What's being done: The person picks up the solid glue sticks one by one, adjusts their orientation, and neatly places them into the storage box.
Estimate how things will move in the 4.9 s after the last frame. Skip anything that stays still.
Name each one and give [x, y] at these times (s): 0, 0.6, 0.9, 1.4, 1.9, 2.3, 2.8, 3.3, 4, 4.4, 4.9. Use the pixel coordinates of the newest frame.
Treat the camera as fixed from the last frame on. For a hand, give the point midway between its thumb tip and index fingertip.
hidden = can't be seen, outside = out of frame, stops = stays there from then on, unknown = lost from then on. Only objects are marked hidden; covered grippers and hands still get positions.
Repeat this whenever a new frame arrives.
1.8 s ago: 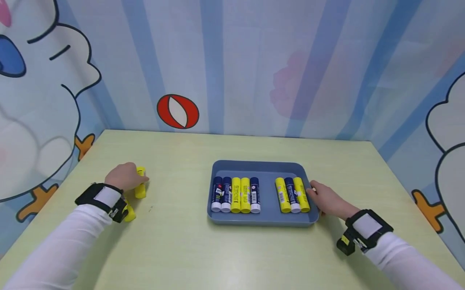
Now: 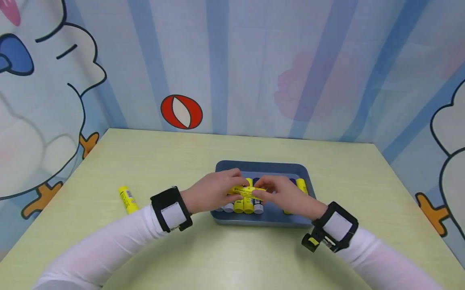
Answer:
yellow glue stick: [248, 192] [252, 196] [261, 186] [278, 187] [278, 192] [277, 194] [275, 195] [281, 199] stops
left hand: [243, 191] [246, 194] [234, 172] [217, 183] [215, 186] [215, 186] [215, 185] [215, 185] [216, 187] [205, 181] [142, 174]
right hand: [251, 189] [254, 198] [264, 192] [281, 194] [278, 196] [275, 197] [273, 198] [296, 184] [304, 192] stops

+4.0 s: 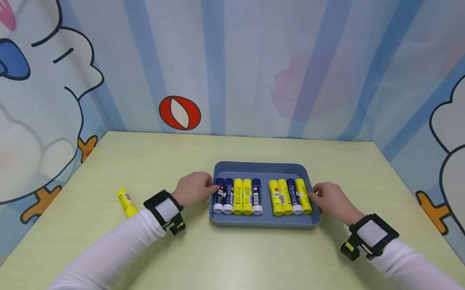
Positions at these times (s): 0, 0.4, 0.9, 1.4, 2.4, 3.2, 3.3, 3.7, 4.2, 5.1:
yellow glue stick: [127, 204] [127, 204] [127, 204] [129, 205] [137, 188] [211, 173] [220, 179] [239, 189] [242, 191] [281, 182]
left hand: [216, 188] [203, 182] [140, 176] [135, 200] [146, 183] [213, 175] [221, 179] [237, 188] [239, 191] [215, 181]
right hand: [303, 192] [304, 191] [304, 191] [304, 192] [303, 191] [272, 172] [264, 175] [249, 183] [246, 191] [284, 183]

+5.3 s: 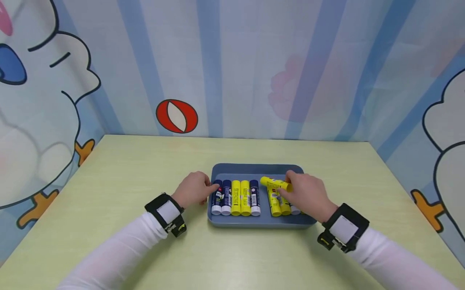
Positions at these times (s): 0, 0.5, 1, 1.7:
yellow glue stick: [277, 184] [271, 188] [264, 194] [264, 196]
right hand: [279, 186] [272, 191] [265, 200] [262, 194]

